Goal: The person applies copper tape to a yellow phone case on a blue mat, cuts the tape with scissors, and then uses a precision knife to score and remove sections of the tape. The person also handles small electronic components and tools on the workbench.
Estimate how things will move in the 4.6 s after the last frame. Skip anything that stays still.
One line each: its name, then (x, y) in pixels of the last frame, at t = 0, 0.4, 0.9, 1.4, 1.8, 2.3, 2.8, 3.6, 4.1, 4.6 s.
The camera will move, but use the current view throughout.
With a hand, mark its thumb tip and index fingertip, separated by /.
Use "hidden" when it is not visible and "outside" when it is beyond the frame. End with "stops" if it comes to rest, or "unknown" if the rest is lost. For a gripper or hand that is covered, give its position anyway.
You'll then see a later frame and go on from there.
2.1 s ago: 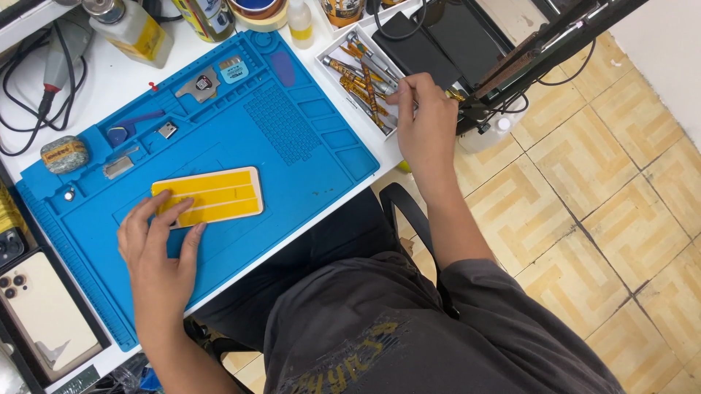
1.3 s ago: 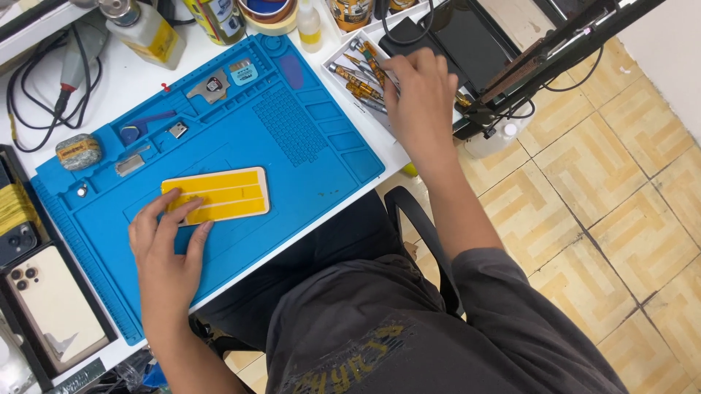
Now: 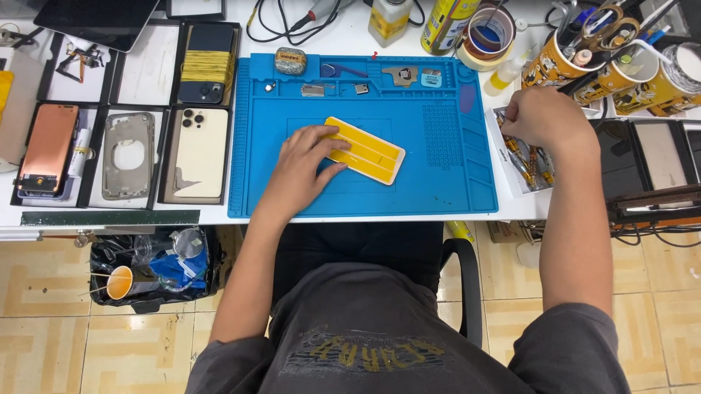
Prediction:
orange-handled precision knife: hidden (529, 92) (476, 100) (388, 97) (391, 112) (379, 82) stops
left hand: (344, 167)/(349, 147) (344, 165)/(349, 146) (365, 85)/(368, 66) (380, 68)/(380, 43) (381, 74)/(382, 55) (356, 35)/(360, 30) (357, 38)/(358, 40) (357, 41)/(362, 47) (359, 43)/(362, 47) (355, 48)/(356, 53)
right hand: (507, 127)/(514, 126) (522, 95)/(526, 96) (483, 49)/(480, 42) (381, 82)/(372, 59) (383, 97)/(374, 73) (373, 69)/(363, 53) (368, 72)/(366, 62) (366, 72)/(365, 69) stops

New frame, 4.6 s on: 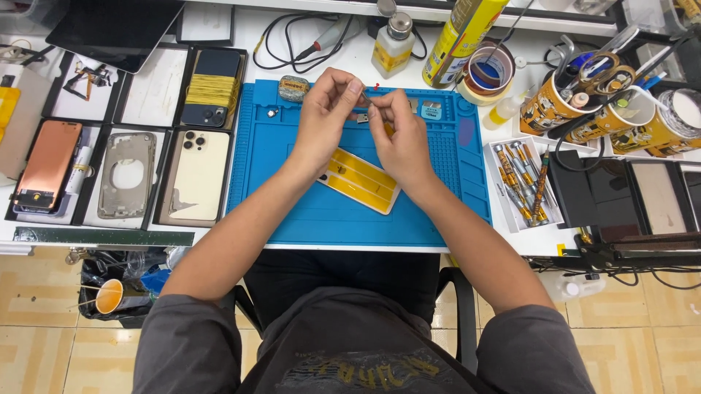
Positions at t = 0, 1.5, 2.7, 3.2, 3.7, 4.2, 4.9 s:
orange-handled precision knife: (379, 118) (344, 111) (343, 111) (344, 111) (347, 106) (395, 71) (404, 85)
left hand: (360, 85)/(361, 89) (292, 107)/(285, 105) (303, 99)/(293, 97) (305, 98)/(296, 99) (312, 97)/(301, 98) (314, 51)/(330, 53) (355, 91)/(360, 77)
right hand: (369, 111)/(371, 109) (329, 115)/(335, 113) (336, 114)/(335, 109) (336, 115)/(335, 108) (339, 116)/(337, 109) (367, 73)/(375, 61) (368, 92)/(385, 66)

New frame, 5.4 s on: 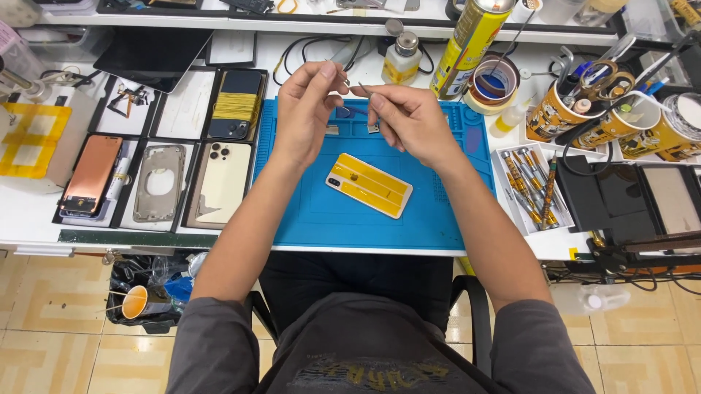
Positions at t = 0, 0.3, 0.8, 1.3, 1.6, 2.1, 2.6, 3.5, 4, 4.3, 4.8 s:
orange-handled precision knife: (383, 108) (380, 106) (378, 107) (378, 107) (380, 108) (376, 112) (379, 92) (419, 179) (387, 188) (369, 172) (366, 175)
small silver knife blade: (345, 82) (351, 86) (354, 87) (357, 90) (355, 90) (354, 92) (344, 75) (399, 157) (364, 165) (346, 154) (344, 157)
left hand: (330, 70)/(340, 73) (342, 76)/(351, 79) (346, 78)/(353, 79) (349, 82)/(354, 83) (347, 77)/(354, 80) (348, 82)/(350, 91) (328, 77)/(339, 72) (366, 210)/(344, 175) (362, 198)/(350, 173) (357, 196)/(347, 169) (355, 194)/(345, 170)
right hand: (372, 100)/(354, 88) (371, 101)/(357, 90) (367, 104)/(356, 94) (366, 102)/(357, 96) (366, 100)/(356, 98) (363, 103)/(354, 108) (396, 94)/(365, 78) (402, 161)/(397, 152) (367, 173)/(362, 166) (352, 161)/(345, 154) (350, 162)/(342, 157)

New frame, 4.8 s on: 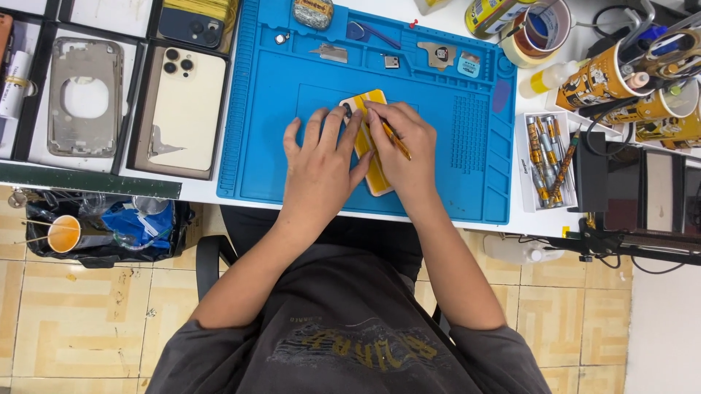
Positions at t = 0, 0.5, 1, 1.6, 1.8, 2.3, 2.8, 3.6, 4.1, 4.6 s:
orange-handled precision knife: (390, 134) (397, 152) (415, 196) (441, 238) (454, 193) (416, 120) (405, 129) (432, 197) (454, 236) (389, 166)
small silver knife blade: (365, 104) (370, 121) (388, 160) (408, 200) (415, 154) (382, 95) (381, 98) (406, 164) (421, 202) (360, 132)
left hand: (367, 153)/(359, 120) (352, 148)/(359, 120) (351, 147)/(360, 122) (356, 148)/(362, 122) (374, 153)/(363, 122) (374, 155)/(361, 121) (374, 154)/(360, 122) (375, 153)/(362, 123) (369, 149)/(364, 118) (330, 139)/(349, 115)
right hand: (371, 112)/(362, 104) (379, 132)/(369, 126) (393, 175)/(386, 165) (413, 212)/(407, 203) (427, 166)/(417, 156) (390, 100)/(381, 95) (384, 106)/(376, 101) (412, 177)/(402, 169) (429, 213)/(420, 204) (365, 143)/(357, 137)

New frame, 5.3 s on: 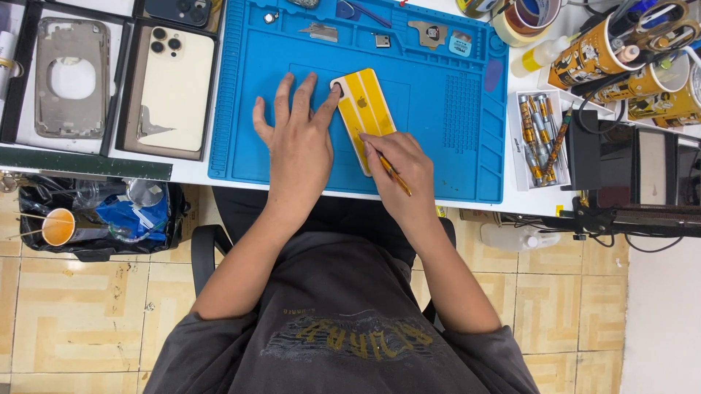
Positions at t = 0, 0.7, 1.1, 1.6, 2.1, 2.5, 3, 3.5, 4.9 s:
phone back with yellow tape strips: (366, 121) (376, 122) (376, 119) (396, 132) stops
orange-handled precision knife: (388, 166) (455, 244) (500, 249) (430, 212) (389, 162) (387, 165) (402, 188) (412, 202) (415, 194)
small silver knife blade: (360, 134) (418, 199) (466, 193) (393, 172) (356, 131) (352, 133) (367, 154) (376, 167) (379, 159)
left hand: (315, 117)/(340, 96) (344, 111)/(342, 80) (414, 155)/(389, 94) (360, 174)/(356, 137) (358, 176)/(346, 137) stops
right hand: (365, 147)/(356, 140) (430, 216)/(420, 204) (484, 215)/(477, 206) (408, 189)/(398, 179) (363, 144)/(354, 133) (362, 148)/(354, 137) (376, 172)/(367, 161) (387, 185)/(379, 175) (392, 177)/(383, 167)

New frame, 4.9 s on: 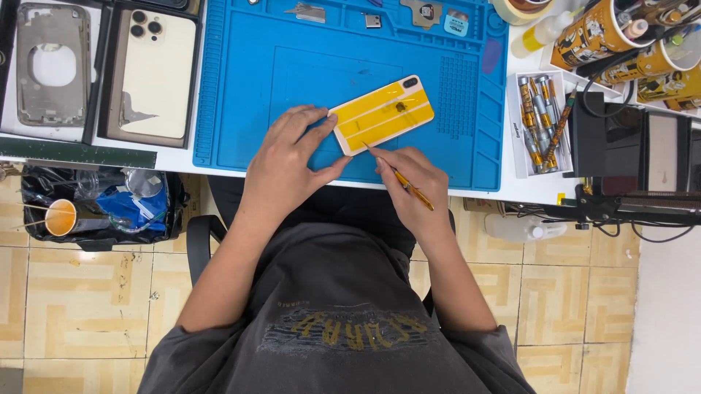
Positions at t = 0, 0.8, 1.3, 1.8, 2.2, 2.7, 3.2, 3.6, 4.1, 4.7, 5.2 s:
orange-handled precision knife: (403, 182) (398, 133) (404, 154) (424, 183) (411, 136) (406, 141) (433, 180) (419, 133) (416, 145) (432, 139) (420, 140)
small silver knife blade: (366, 144) (358, 102) (363, 121) (384, 150) (368, 108) (365, 112) (393, 151) (377, 103) (378, 115) (388, 108) (380, 108)
right hand: (379, 164)/(369, 153) (370, 117)/(361, 107) (378, 139)/(369, 128) (397, 164)/(387, 154) (382, 121)/(372, 112) (377, 129)/(369, 118) (404, 163)/(396, 153) (392, 118)/(381, 111) (390, 132)/(380, 121) (403, 122)/(393, 112) (394, 129)/(384, 117)

